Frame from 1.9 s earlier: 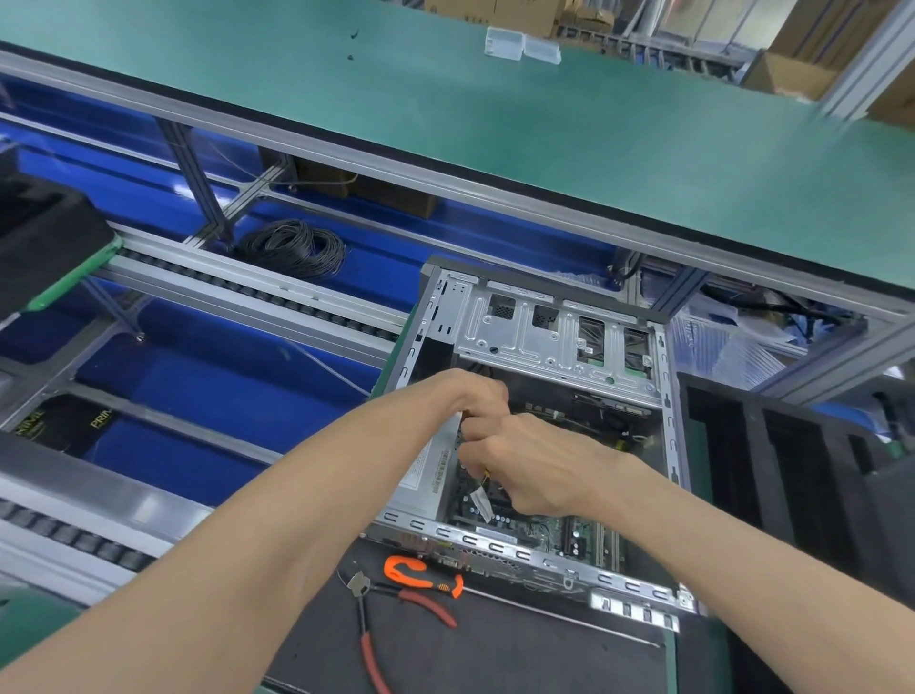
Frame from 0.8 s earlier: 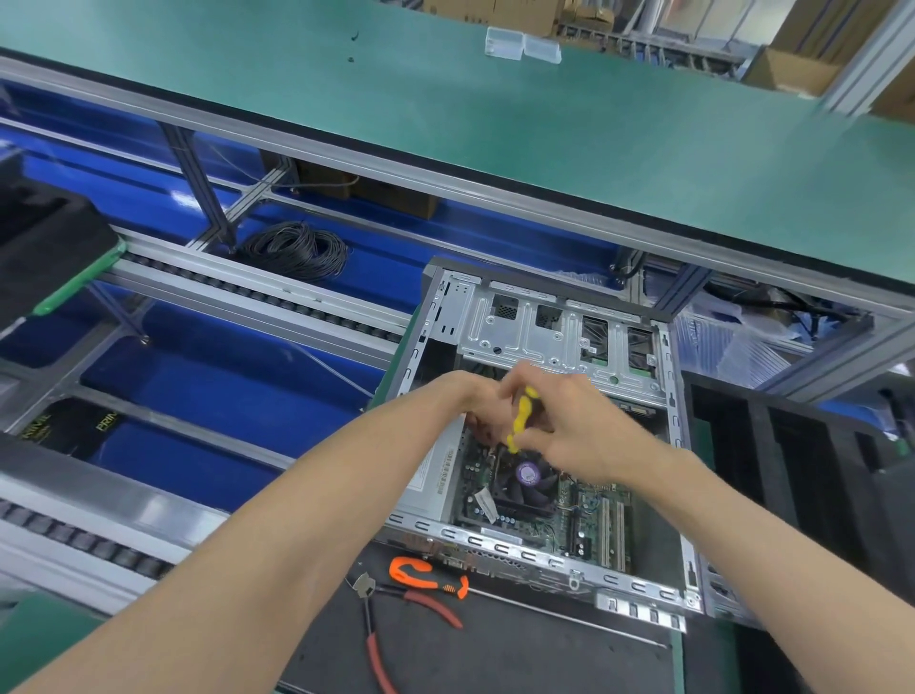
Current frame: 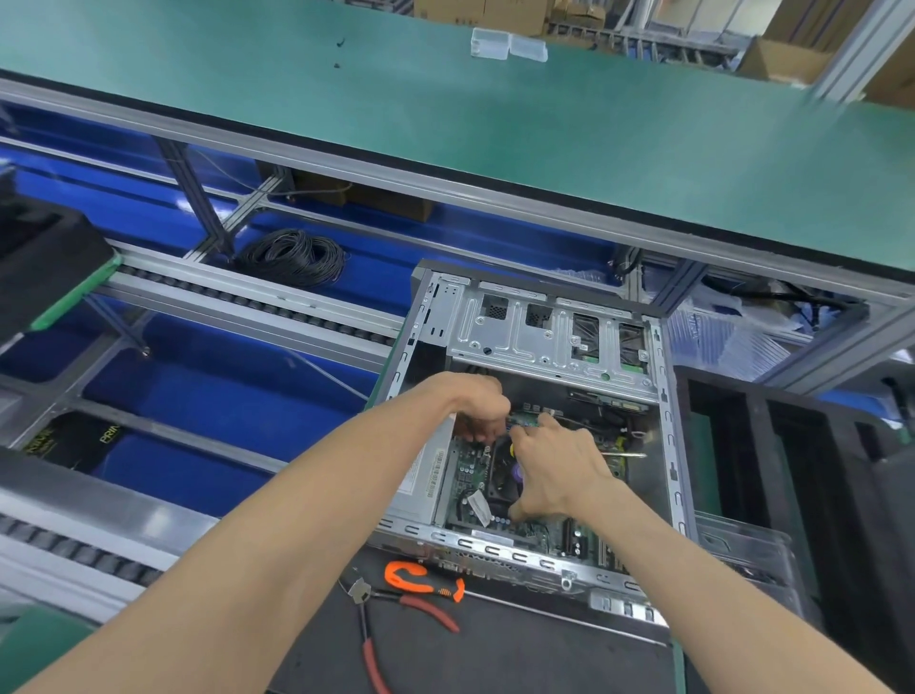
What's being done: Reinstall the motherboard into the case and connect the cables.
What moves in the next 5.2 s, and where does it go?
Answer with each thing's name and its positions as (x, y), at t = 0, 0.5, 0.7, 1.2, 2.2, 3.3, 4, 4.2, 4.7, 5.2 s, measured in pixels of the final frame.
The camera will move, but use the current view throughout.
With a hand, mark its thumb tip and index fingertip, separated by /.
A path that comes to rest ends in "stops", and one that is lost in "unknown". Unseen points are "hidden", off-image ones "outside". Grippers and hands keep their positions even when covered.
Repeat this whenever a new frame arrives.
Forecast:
yellow and black screwdriver: (518, 446) (543, 428) (556, 419) (624, 386) outside (805, 439) (746, 453) (749, 439) (761, 392) (660, 440)
CPU cooler with fan and heatsink: (510, 472) (534, 456) (544, 448) (595, 413) (875, 472) (761, 460) (713, 474) stops
left hand: (486, 424)/(490, 436) (493, 414)/(506, 428) (503, 404)/(495, 421) (562, 364)/(549, 380) (887, 493)/(859, 454) (708, 416)/(730, 390) (695, 404)/(697, 394) (694, 406)/(697, 396) (692, 379)/(699, 368) (514, 465)/(520, 459)
right hand: (507, 512)/(520, 446) (537, 506)/(550, 426) (546, 498)/(562, 418) (579, 467)/(615, 362) (913, 455)/(892, 471) (775, 492)/(781, 427) (728, 502)/(732, 442) (726, 508)/(728, 448) (723, 411)/(742, 376) (579, 463)/(572, 456)

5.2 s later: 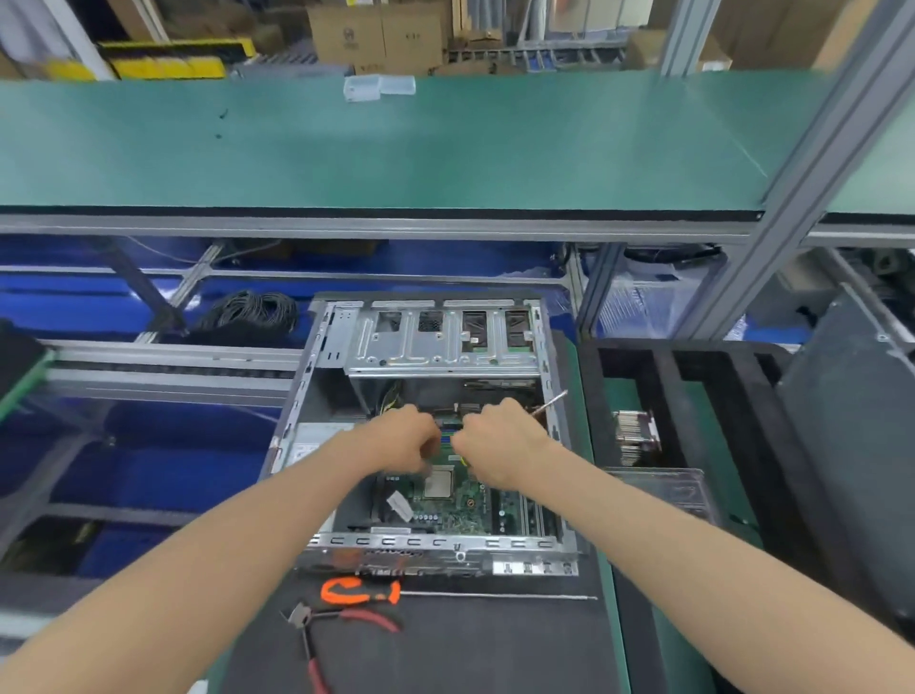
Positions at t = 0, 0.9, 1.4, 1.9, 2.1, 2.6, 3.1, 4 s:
yellow and black screwdriver: (540, 409) (456, 474) (450, 459) (458, 435) (454, 437) (467, 424) stops
left hand: (424, 464)/(426, 457) (435, 503)/(436, 458) (432, 497)/(431, 464) (439, 509)/(431, 460) (438, 507)/(425, 465) (448, 469)/(420, 452) (433, 469)/(409, 432) (450, 476)/(411, 430)
right hand: (472, 448)/(468, 443) (443, 505)/(463, 477) (444, 482)/(459, 475) (443, 442)/(465, 442) (446, 450)/(462, 451) (465, 438)/(471, 442) stops

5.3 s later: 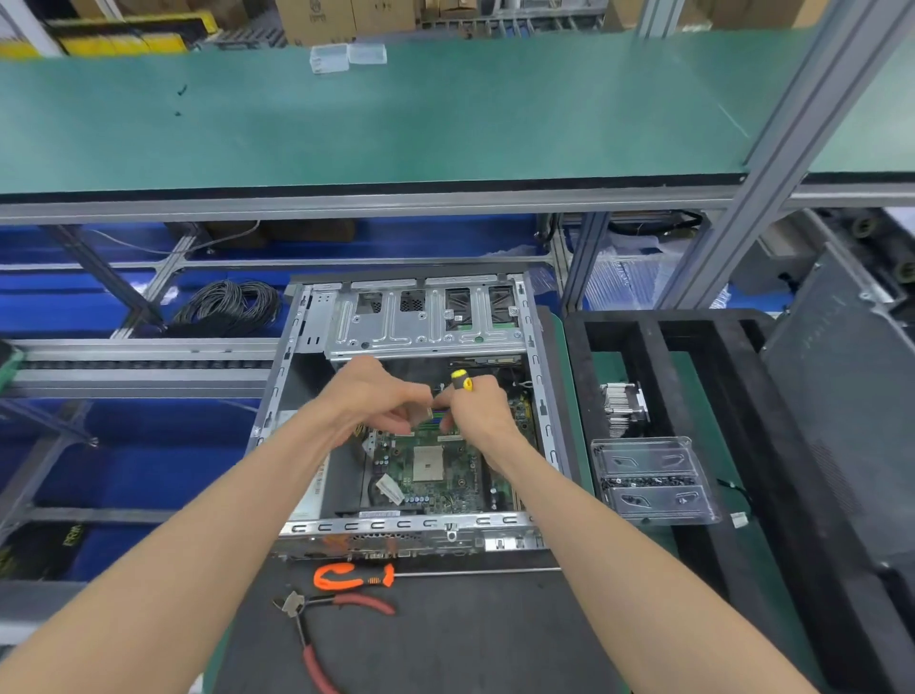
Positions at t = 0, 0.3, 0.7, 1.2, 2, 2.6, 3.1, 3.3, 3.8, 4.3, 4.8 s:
yellow and black screwdriver: (463, 384) (476, 398) (495, 368) (552, 331) (683, 337) (617, 375) (600, 369) (598, 349) (567, 460) hidden hidden
square CPU chip: (419, 414) (424, 364) (435, 337) (466, 332) (613, 330) (591, 400) (582, 399) stops
left hand: (428, 404)/(417, 413) (418, 359)/(422, 351) (432, 355)/(430, 315) (464, 352)/(468, 300) (607, 318)/(612, 299) (541, 311)/(553, 297) (528, 326)/(534, 318) (499, 337)/(506, 331) (439, 365)/(444, 364) (414, 367)/(425, 368) (409, 438)/(381, 399)
right hand: (443, 399)/(440, 411) (443, 372)/(428, 388) (453, 343)/(447, 345) (486, 327)/(482, 310) (628, 326)/(632, 325) (600, 393)/(620, 387) (598, 386)/(614, 374) (599, 361)/(603, 355) (558, 438)/(573, 433) (540, 320)/(544, 348) (460, 448)/(476, 401)

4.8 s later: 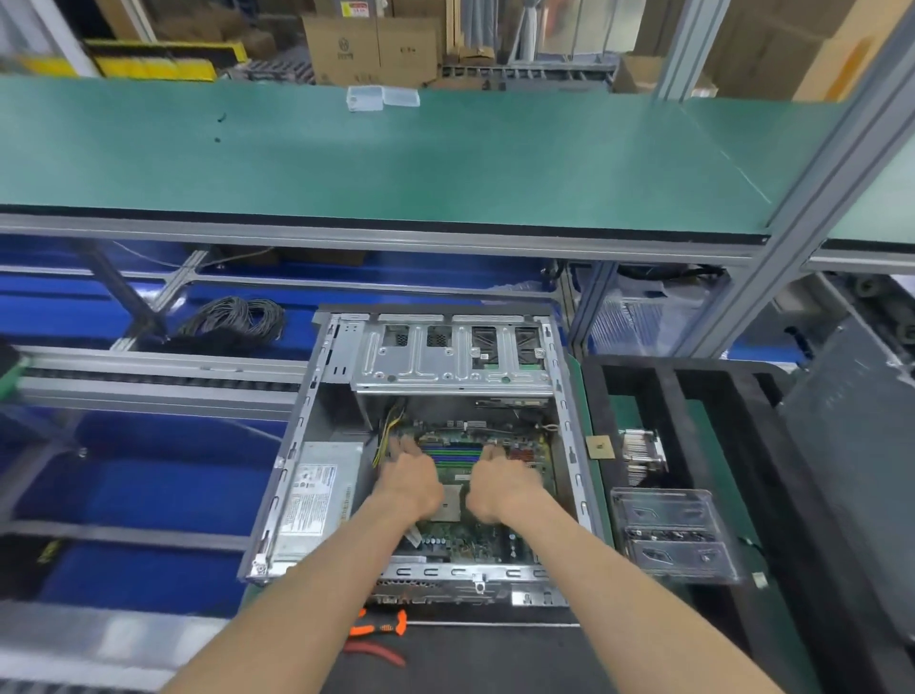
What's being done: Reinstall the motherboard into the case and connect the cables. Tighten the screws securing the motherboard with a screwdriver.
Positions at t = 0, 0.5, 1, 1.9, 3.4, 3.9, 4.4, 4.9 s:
green RAM stick: (453, 451) (453, 451) (453, 451) (450, 437) (463, 438) (586, 416) (611, 488) (600, 511)
left hand: (428, 478)/(400, 436) (413, 484)/(394, 439) (414, 484)/(398, 448) (406, 452)/(408, 447) (446, 420)/(447, 405) (586, 377)/(585, 376) (580, 379)/(585, 380) (579, 380)/(583, 380)
right hand: (479, 492)/(495, 443) (493, 490)/(500, 438) (507, 489)/(507, 459) (496, 458)/(485, 436) (493, 477)/(490, 472) (602, 413)/(605, 429) (633, 481)/(634, 490) (612, 505)/(624, 514)

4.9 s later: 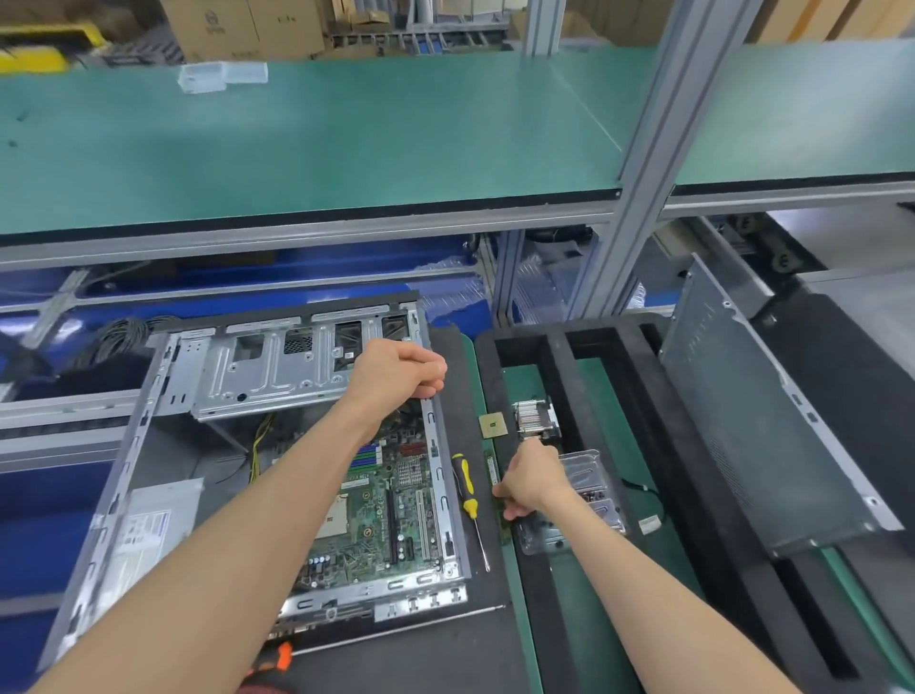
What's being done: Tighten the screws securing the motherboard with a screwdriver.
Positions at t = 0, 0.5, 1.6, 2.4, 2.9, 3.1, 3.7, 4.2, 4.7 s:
long orange and black screwdriver: (340, 643) (340, 643) (340, 643) (340, 643) (318, 628) (313, 631) (238, 603) (255, 458) (217, 330)
left hand: (439, 368)/(443, 367) (378, 384)/(378, 383) (253, 477)/(266, 477) (203, 611)/(196, 609) (202, 679)/(189, 680) (188, 680)/(186, 675) (100, 620)/(105, 601) (280, 650)/(301, 617) (237, 492)/(250, 499)
right hand: (499, 484)/(512, 492) (468, 393)/(471, 416) (359, 518)/(346, 529) outside (348, 668)/(322, 641) (331, 674)/(312, 653) (209, 665)/(219, 660) (193, 497)/(209, 526) (175, 431)/(195, 457)

